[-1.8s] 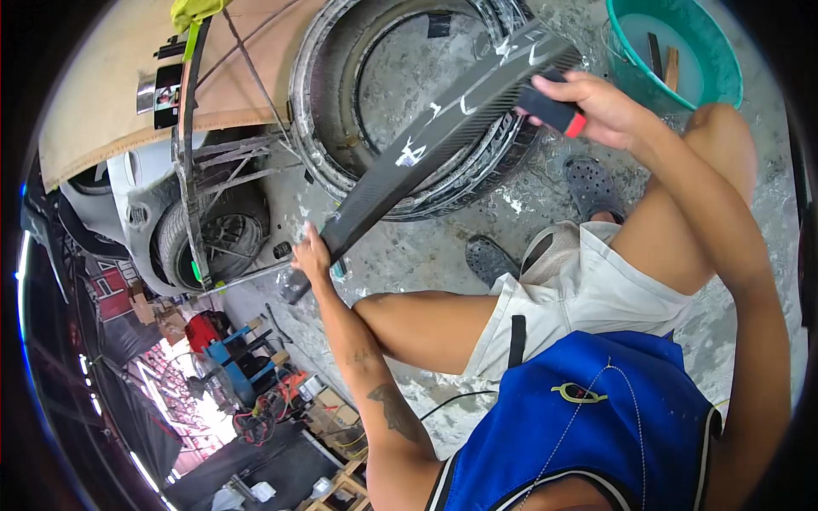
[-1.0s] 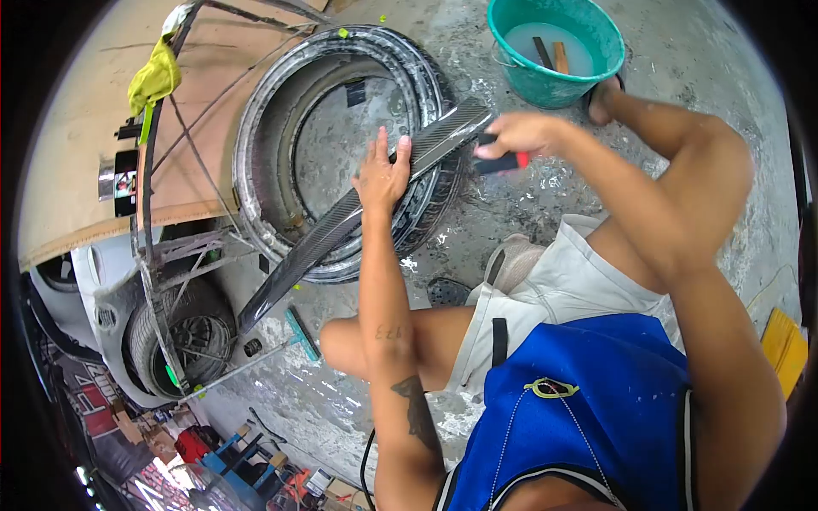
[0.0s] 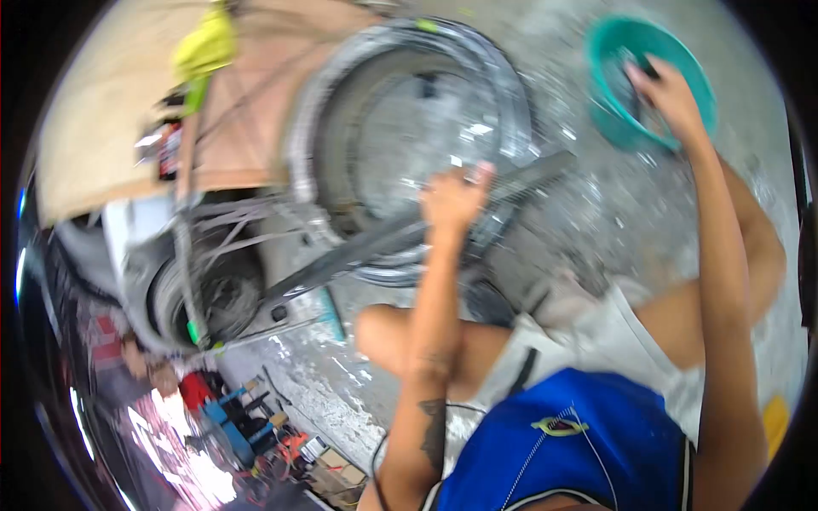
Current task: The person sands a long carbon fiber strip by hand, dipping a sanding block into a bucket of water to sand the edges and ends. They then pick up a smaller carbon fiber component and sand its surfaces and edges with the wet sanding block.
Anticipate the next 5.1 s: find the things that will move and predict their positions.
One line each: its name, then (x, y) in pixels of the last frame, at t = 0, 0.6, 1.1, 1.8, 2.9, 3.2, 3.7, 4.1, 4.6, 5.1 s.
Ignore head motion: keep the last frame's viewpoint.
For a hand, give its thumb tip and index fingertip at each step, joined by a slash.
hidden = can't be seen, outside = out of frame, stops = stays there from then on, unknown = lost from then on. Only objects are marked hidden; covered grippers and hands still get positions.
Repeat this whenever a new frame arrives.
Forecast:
long carbon fiber strip: (415, 227) (419, 220) (426, 215) (440, 195) (431, 211) (436, 209) (439, 209) (432, 215) (437, 213) (433, 221)
red and black sanding block: (643, 72) (592, 153) (592, 169) (583, 165) (595, 166) (586, 184) (582, 168) (501, 103) (509, 110) (509, 111)
left hand: (487, 164)/(460, 166) (507, 147)/(479, 177) (509, 147)/(473, 171) (505, 145)/(478, 167) (508, 147)/(477, 170) (510, 148)/(477, 173) (511, 149)/(476, 172) (509, 148)/(472, 173) (505, 145)/(476, 162) (500, 143)/(473, 159)
right hand: (629, 65)/(630, 63) (579, 145)/(575, 146) (583, 162)/(579, 156) (584, 161)/(581, 156) (593, 155)/(592, 161) (578, 184)/(584, 183) (578, 170)/(584, 166) (487, 102)/(491, 97) (508, 129)/(494, 82) (619, 70)/(615, 50)

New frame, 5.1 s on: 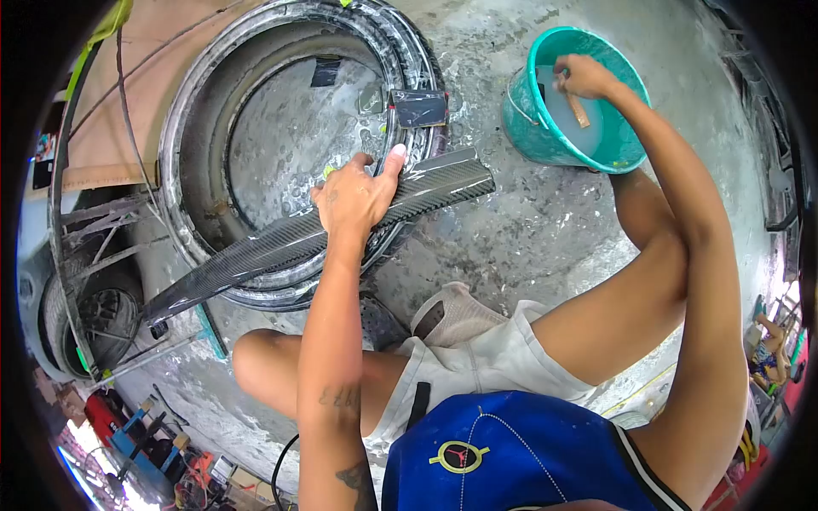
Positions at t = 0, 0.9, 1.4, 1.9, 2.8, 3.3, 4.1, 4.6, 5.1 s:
long carbon fiber strip: (311, 231) (331, 220) (349, 216) (319, 271) stops
dark brown sanding stick: hidden (584, 104) (621, 104) (625, 95) (618, 181) (588, 241) (557, 210) (575, 180) (594, 247)
black sandpaper sheet with green tape: hidden (553, 115) (587, 61) (583, 34) (537, 106) (546, 155) (536, 159) (534, 197) (573, 215)
yellow-backed sandpaper sheet: hidden (567, 94) (601, 105) (603, 88) (660, 152) (703, 222) stops
left hand: (402, 147)/(364, 162) (385, 149)/(361, 149) (393, 154)/(368, 141) (604, 176)/(597, 109) (498, 115)/(493, 88) (526, 181)/(485, 116) (524, 154)/(511, 139) (537, 172)/(518, 122) (564, 204)/(558, 159)
right hand: (556, 80)/(556, 60) (574, 95)/(553, 75) (610, 85)/(586, 57) (609, 60)/(583, 29) (597, 130)/(561, 99) (582, 204)/(574, 147) (583, 172)/(576, 139) (611, 148)/(577, 139) (648, 201)/(570, 176)

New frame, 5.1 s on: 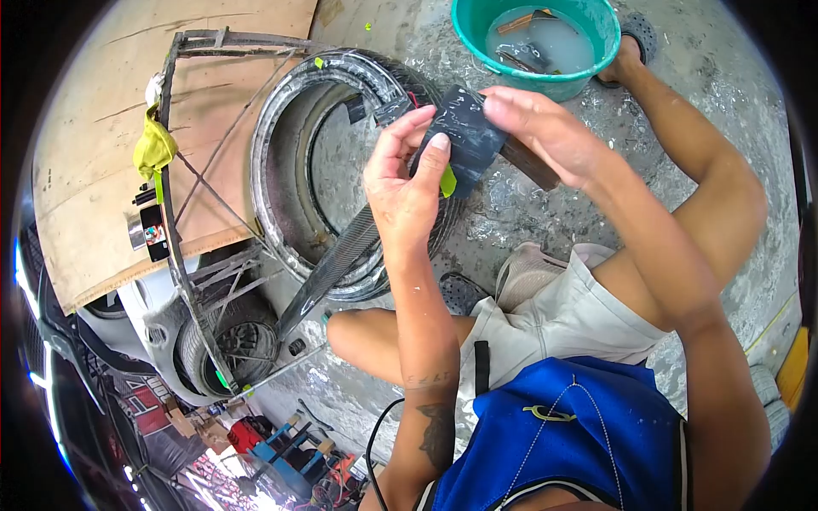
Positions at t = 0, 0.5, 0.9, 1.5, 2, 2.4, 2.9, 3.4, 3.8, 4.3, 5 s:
long carbon fiber strip: (345, 252) (345, 252) (345, 252) (345, 252) (345, 252) (345, 252) (345, 252) (386, 208) (387, 213) (388, 213) (371, 225)
dark brown sanding stick: (521, 153) (489, 129) (489, 151) (506, 187) (506, 129) (504, 127) (521, 111) (494, 154) (494, 153) (511, 148) (472, 199)
black sandpaper sheet with green tape: (460, 138) (477, 136) (490, 167) (492, 179) (489, 115) (459, 84) (509, 68) (495, 140) (482, 130) (511, 137) (472, 195)
left hand: (446, 135)/(426, 107) (457, 143)/(448, 121) (464, 171)/(469, 158) (485, 177)/(458, 148) (460, 104)/(436, 81) (417, 61)/(397, 49) (412, 111)/(388, 102) (420, 148)/(387, 156) (424, 148)/(388, 162) (455, 181)/(404, 139) (385, 218)/(379, 168)
right hand: (500, 82)/(457, 109) (484, 158)/(476, 101) (514, 187)/(495, 126) (522, 171)/(502, 151) (479, 90)/(469, 74) (461, 62)/(464, 39) (487, 76)/(492, 74) (479, 135)/(490, 138) (466, 127)/(475, 134) (500, 135)/(504, 124) (480, 210)/(437, 137)

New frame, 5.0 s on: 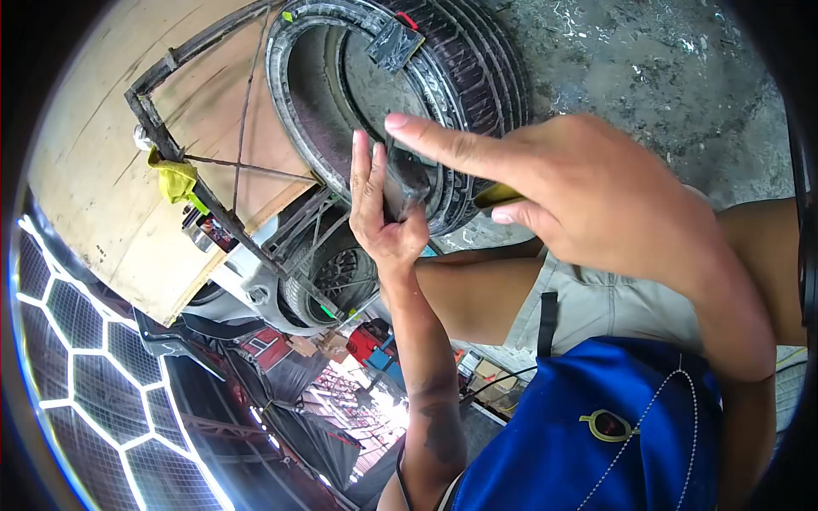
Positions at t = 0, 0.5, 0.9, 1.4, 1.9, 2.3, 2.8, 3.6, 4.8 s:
long carbon fiber strip: (409, 185) (391, 198) (387, 230) (401, 203) (438, 158) (440, 145) (443, 143) (435, 145) (433, 157)
dark brown sanding stick: (496, 202) (492, 301) (469, 257) (485, 255) (575, 64) (572, 92) (559, 86) (554, 74) (562, 87)
black sandpaper sheet with green tape: (496, 195) (491, 302) (483, 257) (492, 254) (578, 40) (559, 55) (556, 56) (545, 49) (558, 62)
left hand: (411, 196)/(381, 140) (400, 201)/(356, 157) (390, 246)/(352, 178) (403, 212)/(378, 153) (503, 110)/(452, 72) (458, 100)/(391, 86) (446, 80)/(413, 91) (446, 78)/(429, 100) (417, 120)/(424, 139)
right hand: (518, 201)/(412, 122) (519, 268)/(415, 270) (498, 243)/(377, 210) (511, 231)/(411, 211) (562, 44)/(567, 37) (537, 62)/(544, 52) (525, 53)/(536, 54) (524, 57)/(536, 57) (532, 68)/(539, 65)

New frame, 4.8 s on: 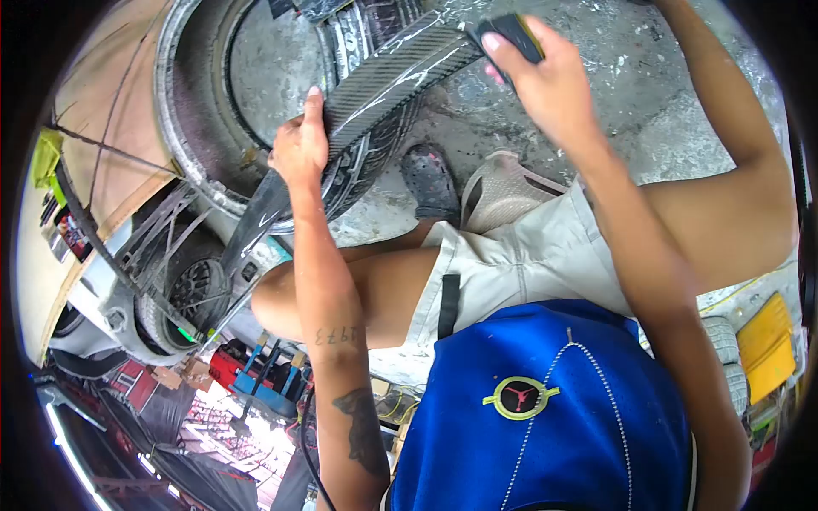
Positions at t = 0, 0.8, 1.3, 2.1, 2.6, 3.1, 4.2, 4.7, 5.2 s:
dark brown sanding stick: (505, 64) (500, 57) (504, 105) (511, 62) (497, 39) (510, 54) (489, 37) (500, 46) (494, 51)
black sandpaper sheet with green tape: (509, 41) (503, 37) (504, 105) (517, 56) (502, 29) (516, 42) (493, 22) (504, 32) (492, 29)
left hand: (315, 86)/(310, 115) (316, 88)/(310, 116) (316, 87)/(309, 116) (311, 88)/(327, 115) (312, 90)/(314, 123) (313, 88)/(314, 122) (316, 89)/(311, 113) stops
right hand: (482, 39)/(485, 41) (477, 36)/(483, 39) (528, 104)/(489, 60) (495, 42)/(505, 48) (482, 27)/(491, 38) (479, 28)/(491, 42) (463, 19)/(480, 25) (462, 22)/(479, 21) (458, 24)/(491, 36)

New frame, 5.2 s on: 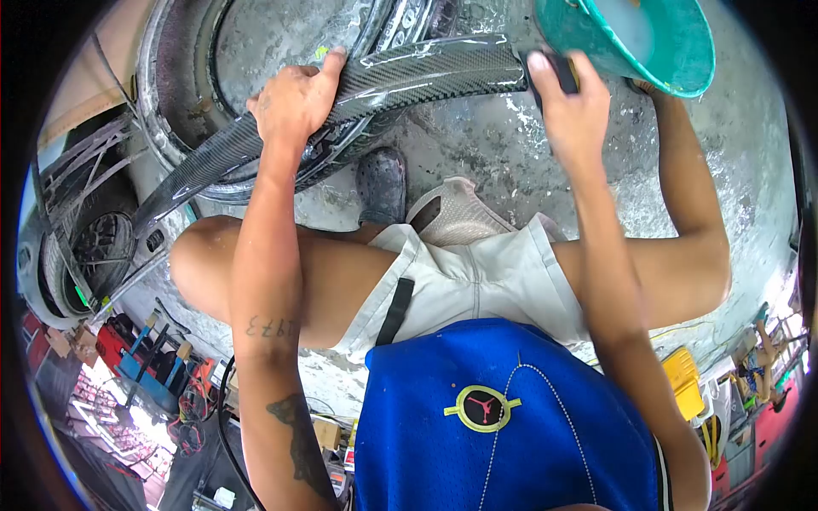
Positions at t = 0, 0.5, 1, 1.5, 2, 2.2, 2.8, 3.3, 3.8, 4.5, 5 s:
dark brown sanding stick: (543, 92) (540, 114) (546, 126) (543, 72) (547, 92) (539, 68) (542, 84) (548, 103) (546, 72) (534, 74) (550, 89)
black sandpaper sheet with green tape: (552, 74) (554, 78) (555, 88) (550, 67) (554, 88) (546, 65) (551, 80) (556, 98) (552, 68) (540, 70) (553, 87)
right hand: (530, 57)/(544, 79) (534, 55)/(536, 65) (539, 66)/(539, 79) (540, 59)/(537, 66) (549, 70)/(545, 72) (541, 59)/(540, 62) (540, 69)/(536, 78) (544, 77)/(540, 87) (541, 64)/(542, 73) (532, 63)/(541, 76) (542, 84)/(550, 66)

